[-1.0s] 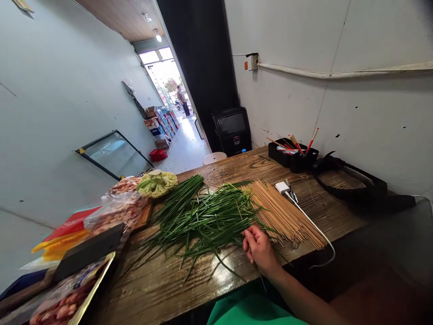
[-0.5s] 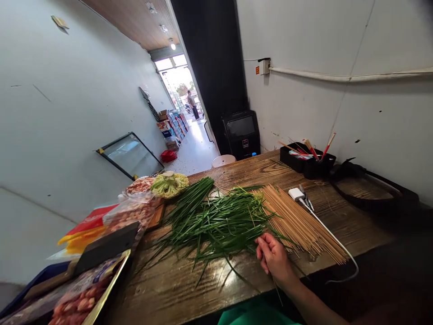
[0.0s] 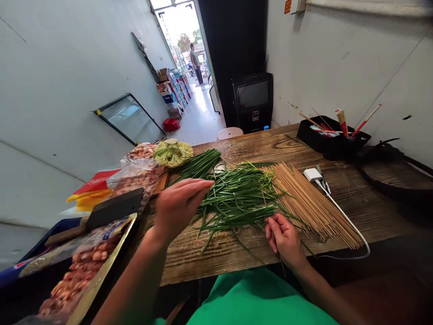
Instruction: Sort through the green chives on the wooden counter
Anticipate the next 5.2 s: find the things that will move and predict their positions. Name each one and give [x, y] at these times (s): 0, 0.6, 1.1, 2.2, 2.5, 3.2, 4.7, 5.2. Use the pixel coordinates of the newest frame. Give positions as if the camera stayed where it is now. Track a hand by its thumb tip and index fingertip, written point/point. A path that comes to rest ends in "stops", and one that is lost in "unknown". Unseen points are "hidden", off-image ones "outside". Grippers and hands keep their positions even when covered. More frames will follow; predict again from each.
small bunch of green chives: [249, 218] [249, 217] [249, 212] [257, 212] [261, 211] [257, 205] stops
left hand: [216, 187]/[220, 183] [250, 176]/[251, 176] [254, 182]/[256, 183] [262, 202]/[268, 205] [250, 220]/[250, 216] [254, 184]/[256, 184] [240, 189]/[240, 191] [265, 176]/[265, 176]
right hand: [268, 218]/[266, 224] [267, 217]/[265, 224] [266, 213]/[264, 220] [268, 212]/[266, 219] [281, 214]/[277, 219] [282, 204]/[279, 210] [279, 202]/[276, 207] [277, 202]/[275, 208]

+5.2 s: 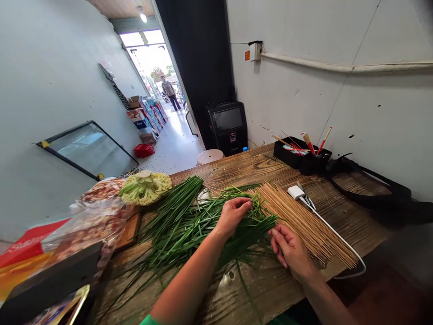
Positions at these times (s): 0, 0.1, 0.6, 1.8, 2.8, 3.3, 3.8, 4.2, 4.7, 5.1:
left hand: [254, 203]/[253, 201] [254, 202]/[254, 201] [251, 200]/[253, 197] [250, 200]/[253, 196] [237, 202]/[239, 202] [244, 205]/[244, 205] [255, 201]/[257, 204] stops

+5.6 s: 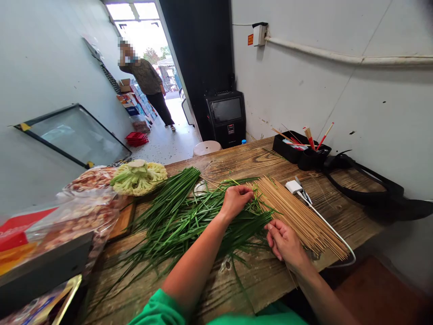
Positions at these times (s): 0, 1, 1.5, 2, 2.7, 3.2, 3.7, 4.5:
left hand: [253, 194]/[254, 195] [241, 197]/[241, 196] [250, 195]/[253, 194] [257, 196]/[259, 197] [257, 192]/[258, 199] [256, 191]/[257, 199] [255, 192]/[258, 199] [251, 209]/[258, 209]

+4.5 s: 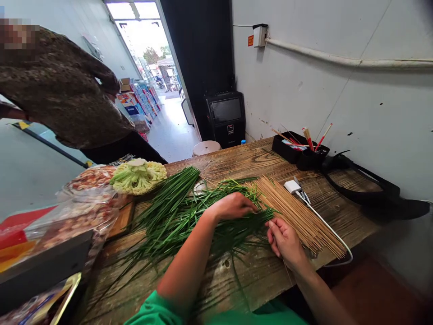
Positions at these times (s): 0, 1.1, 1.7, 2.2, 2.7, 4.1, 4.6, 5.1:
left hand: [250, 208]/[257, 208] [250, 192]/[252, 191] [253, 193]/[253, 194] [255, 198]/[259, 199] [236, 190]/[237, 191] [253, 193]/[255, 197] [244, 200]/[252, 201] [234, 197]/[235, 197]

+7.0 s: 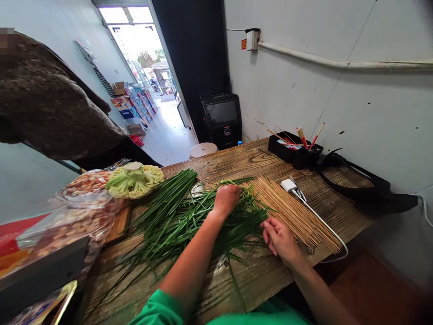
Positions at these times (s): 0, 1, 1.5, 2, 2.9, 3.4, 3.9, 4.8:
left hand: [242, 190]/[242, 193] [254, 201]/[257, 205] [224, 196]/[222, 197] [224, 200]/[224, 200] [248, 193]/[250, 195] [247, 192]/[249, 194] [248, 192]/[250, 193] [230, 196]/[231, 195]

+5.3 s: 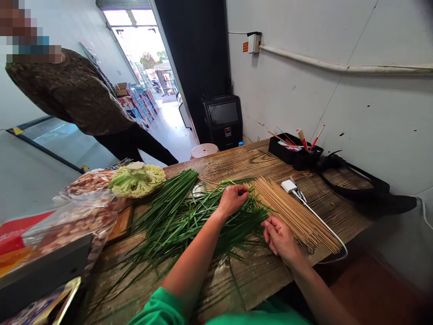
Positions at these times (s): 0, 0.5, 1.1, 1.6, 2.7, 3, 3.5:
left hand: [248, 194]/[251, 195] [247, 194]/[250, 195] [247, 204]/[254, 205] [219, 201]/[218, 199] [248, 194]/[249, 196] [248, 193]/[250, 194] [244, 202]/[250, 204]

